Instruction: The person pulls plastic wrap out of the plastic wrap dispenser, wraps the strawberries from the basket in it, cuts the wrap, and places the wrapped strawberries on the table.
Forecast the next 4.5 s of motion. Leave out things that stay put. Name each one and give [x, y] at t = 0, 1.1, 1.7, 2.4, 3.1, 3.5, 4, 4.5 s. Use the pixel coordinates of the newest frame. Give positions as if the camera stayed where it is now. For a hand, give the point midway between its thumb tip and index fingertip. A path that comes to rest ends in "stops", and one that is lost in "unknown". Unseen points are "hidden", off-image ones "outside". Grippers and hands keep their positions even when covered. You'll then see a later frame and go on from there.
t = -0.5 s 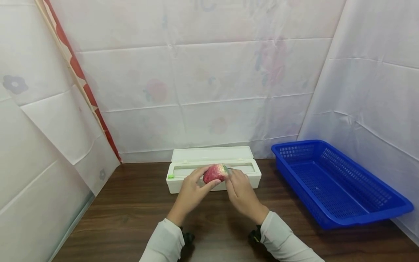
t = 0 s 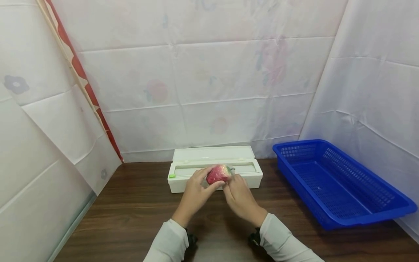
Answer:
left hand: [215, 176] [214, 176] [212, 176] [215, 175] [219, 179] [215, 178] [214, 177] [205, 170]
right hand: [216, 180] [215, 190] [222, 175] [218, 177] [213, 184] [212, 185] [216, 174] [221, 171]

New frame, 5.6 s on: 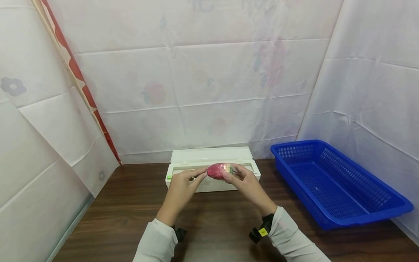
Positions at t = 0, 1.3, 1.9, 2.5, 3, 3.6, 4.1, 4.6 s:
red strawberry in clear plastic wrap: [220, 172] [217, 177] [221, 185] [218, 186] [217, 184] stops
left hand: [201, 173] [206, 175] [206, 171] [212, 180] stops
right hand: [219, 170] [217, 175] [215, 177] [212, 178] [216, 176] [216, 176] [216, 182] [220, 181]

